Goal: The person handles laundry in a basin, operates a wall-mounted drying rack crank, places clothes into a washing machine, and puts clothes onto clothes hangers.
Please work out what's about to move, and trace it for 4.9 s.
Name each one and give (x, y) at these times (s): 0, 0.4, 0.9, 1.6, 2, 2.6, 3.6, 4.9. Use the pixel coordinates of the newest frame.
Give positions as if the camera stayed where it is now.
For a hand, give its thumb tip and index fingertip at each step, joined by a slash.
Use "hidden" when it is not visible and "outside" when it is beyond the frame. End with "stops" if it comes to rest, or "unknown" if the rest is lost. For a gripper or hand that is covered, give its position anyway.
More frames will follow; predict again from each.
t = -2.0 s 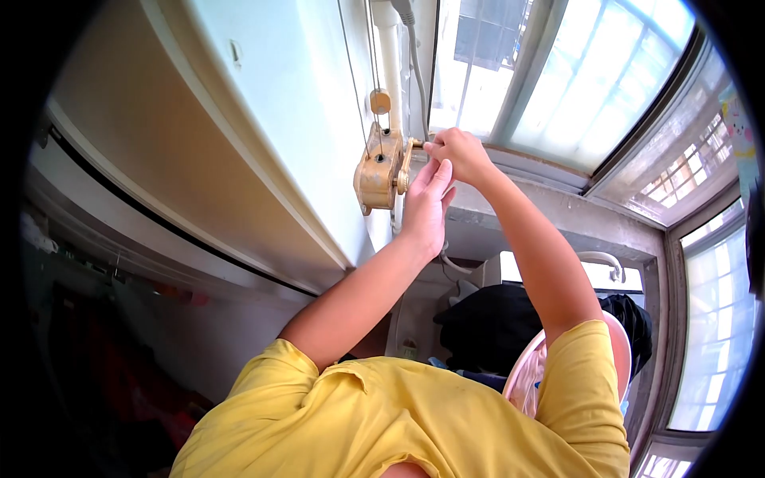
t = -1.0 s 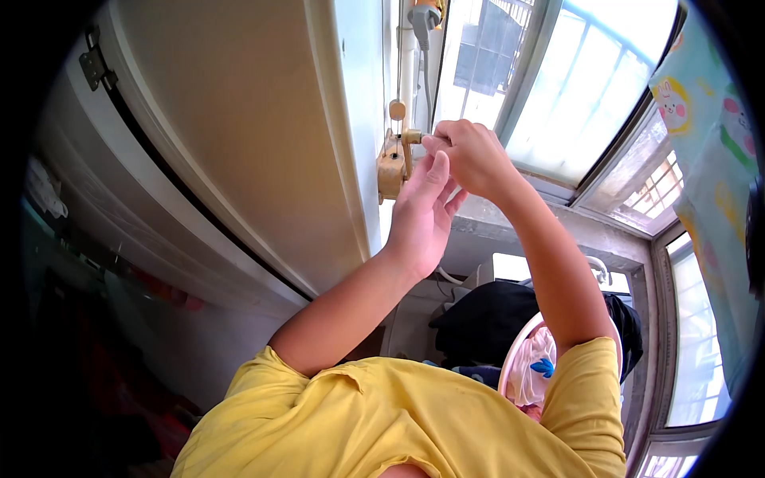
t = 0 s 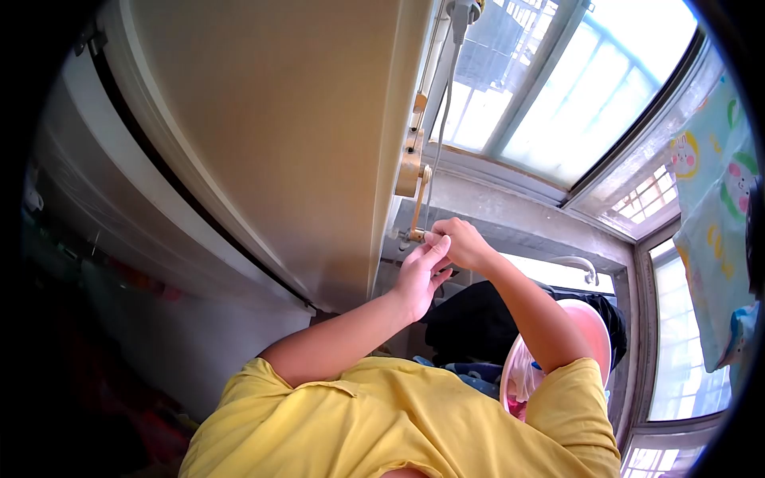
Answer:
gold drying rack crank handle: (416, 232) (427, 191) (435, 132) (438, 146) (428, 203) (415, 237) (427, 151) (423, 219)
left hand: (443, 233)/(447, 236) (445, 191)/(448, 194) (467, 146)/(464, 144) (475, 159)/(488, 157) (485, 239)/(478, 211) (460, 253)/(456, 246) (461, 154)/(454, 148) (477, 252)/(478, 233)
right hand: (426, 233)/(437, 241) (432, 191)/(440, 197) (447, 131)/(455, 141) (457, 147)/(471, 165) (446, 208)/(462, 219) (427, 240)/(436, 248) (437, 149)/(444, 159) (439, 227)/(457, 234)

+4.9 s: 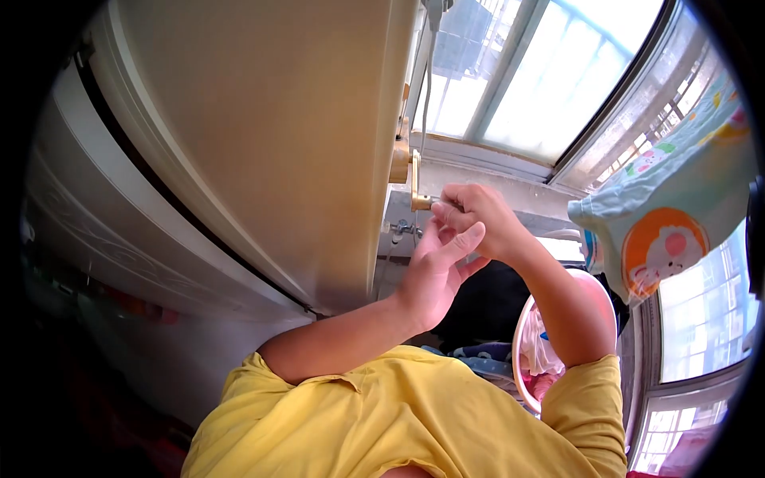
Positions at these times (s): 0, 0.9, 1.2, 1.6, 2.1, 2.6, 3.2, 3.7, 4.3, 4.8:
gold drying rack crank handle: (420, 200) (412, 187) (416, 156) (418, 113) (426, 102) (422, 186) (412, 223) (413, 178) (421, 106) (429, 100)
left hand: (475, 220)/(473, 205) (437, 188)/(439, 193) (440, 150)/(438, 152) (453, 116)/(449, 112) (479, 116)/(467, 109) (478, 210)/(473, 187) (453, 234)/(451, 226) (443, 179)/(441, 180) (456, 110)/(448, 108) (477, 116)/(464, 110)
right hand: (436, 205)/(453, 210) (418, 190)/(428, 198) (420, 152)/(430, 159) (427, 111)/(438, 123) (443, 99)/(457, 117) (440, 189)/(460, 196) (424, 225)/(437, 234) (418, 178)/(428, 189) (432, 104)/(444, 119) (444, 99)/(459, 116)

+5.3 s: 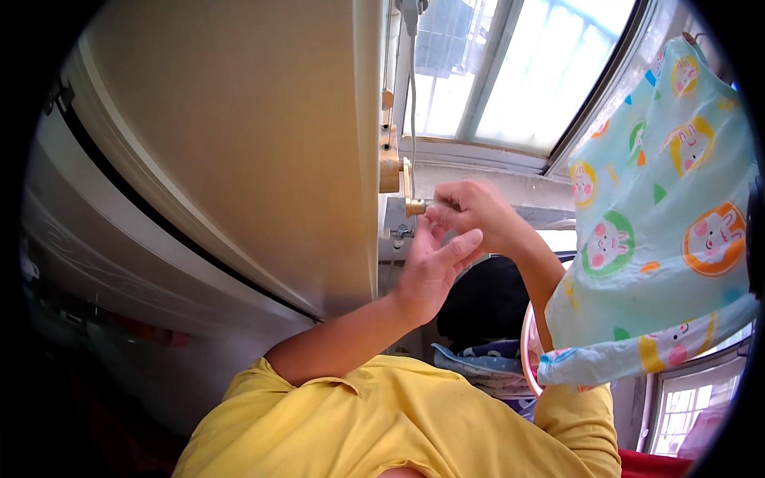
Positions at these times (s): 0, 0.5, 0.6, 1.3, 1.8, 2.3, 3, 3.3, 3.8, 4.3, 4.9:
gold drying rack crank handle: (415, 206) (414, 240) (413, 233) (408, 155) (419, 102) (428, 145) (416, 245) (411, 212) (408, 149) (417, 100) (426, 203)
left hand: (472, 231)/(457, 200) (459, 253)/(452, 242) (454, 243)/(451, 239) (440, 160)/(436, 158) (466, 123)/(448, 115) (490, 169)/(473, 139) (462, 262)/(458, 246) (448, 218)/(445, 215) (446, 146)/(443, 147) (470, 114)/(463, 105) (504, 238)/(479, 201)
right hand: (432, 208)/(447, 208) (428, 242)/(441, 244) (425, 234)/(438, 238) (418, 154)/(429, 160) (434, 103)/(448, 114) (449, 148)/(463, 156) (431, 250)/(441, 252) (422, 212)/(432, 216) (418, 146)/(431, 154) (434, 99)/(449, 113) (451, 205)/(464, 203)

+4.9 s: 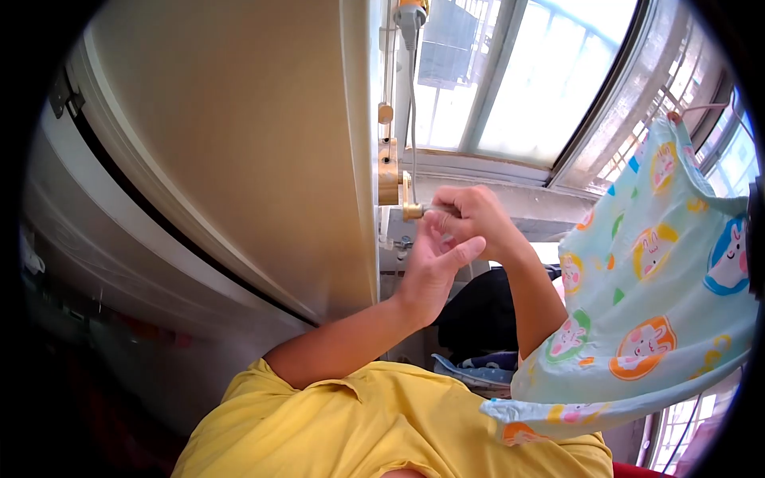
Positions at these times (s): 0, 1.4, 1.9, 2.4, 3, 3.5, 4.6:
gold drying rack crank handle: (411, 209) (409, 135) (405, 122) (412, 248) (407, 213) (410, 205) (408, 202)
left hand: (477, 240)/(459, 208) (445, 138)/(436, 136) (464, 144)/(448, 132) (466, 254)/(466, 234) (441, 214)/(430, 214) (443, 210)/(431, 210) (528, 366)/(532, 354)
right hand: (434, 211)/(447, 210) (418, 138)/(428, 147) (427, 130)/(439, 142) (426, 243)/(439, 252) (414, 209)/(421, 219) (416, 206)/(424, 213) (549, 411)/(547, 405)

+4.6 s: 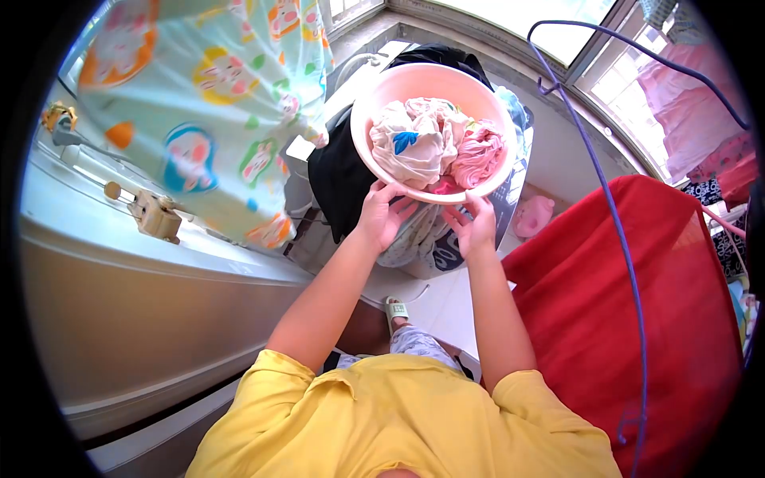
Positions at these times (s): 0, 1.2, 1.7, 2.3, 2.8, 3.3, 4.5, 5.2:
pink basin of wet laundry: (433, 134) (438, 114) (434, 124) (425, 139) (433, 128) (431, 140) stops
white hose: hidden hidden (518, 135) (518, 135) (518, 135) (501, 143) hidden hidden
left hand: (402, 185)/(398, 173) (396, 192)/(391, 180) (398, 186)/(383, 178) (388, 197)/(374, 187) (507, 151)/(502, 154) (535, 108)/(534, 109) unknown
right hand: (470, 191)/(466, 189) (466, 191)/(469, 186) (461, 192)/(466, 189) (455, 196)/(455, 193) (492, 192)/(486, 197) (518, 151)/(517, 164) unknown

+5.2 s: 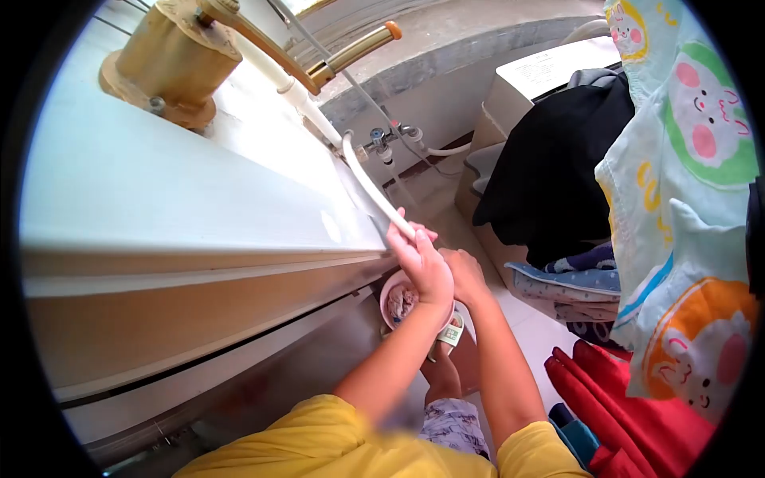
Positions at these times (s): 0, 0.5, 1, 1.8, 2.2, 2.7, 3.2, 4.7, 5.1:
white hose: (388, 209) (394, 182) (406, 190) (384, 171) (393, 191) (412, 209) stops
bunch of blue patterned towels: (574, 289) (574, 289) (574, 289) (574, 289) (574, 289) (574, 289) (702, 309) (705, 276) (734, 322)
black garment: (553, 167) (553, 167) (553, 167) (553, 167) (553, 167) (553, 167) (553, 167) (671, 155) (700, 181)
left hand: (422, 228)/(403, 208) (413, 216)/(405, 200) (391, 181)/(384, 175) (426, 211)/(424, 205) (419, 208)/(416, 201) (490, 318)/(493, 308) (630, 311)/(640, 254) (656, 282)/(675, 222) (697, 313)/(723, 265)
right hand: (437, 263)/(439, 263) (395, 189)/(401, 182) (419, 230)/(418, 227) (392, 184)/(390, 176) (401, 204)/(406, 192) (545, 282)/(541, 269) (666, 306)/(676, 301) (685, 249)/(665, 248) (720, 266)/(705, 258)

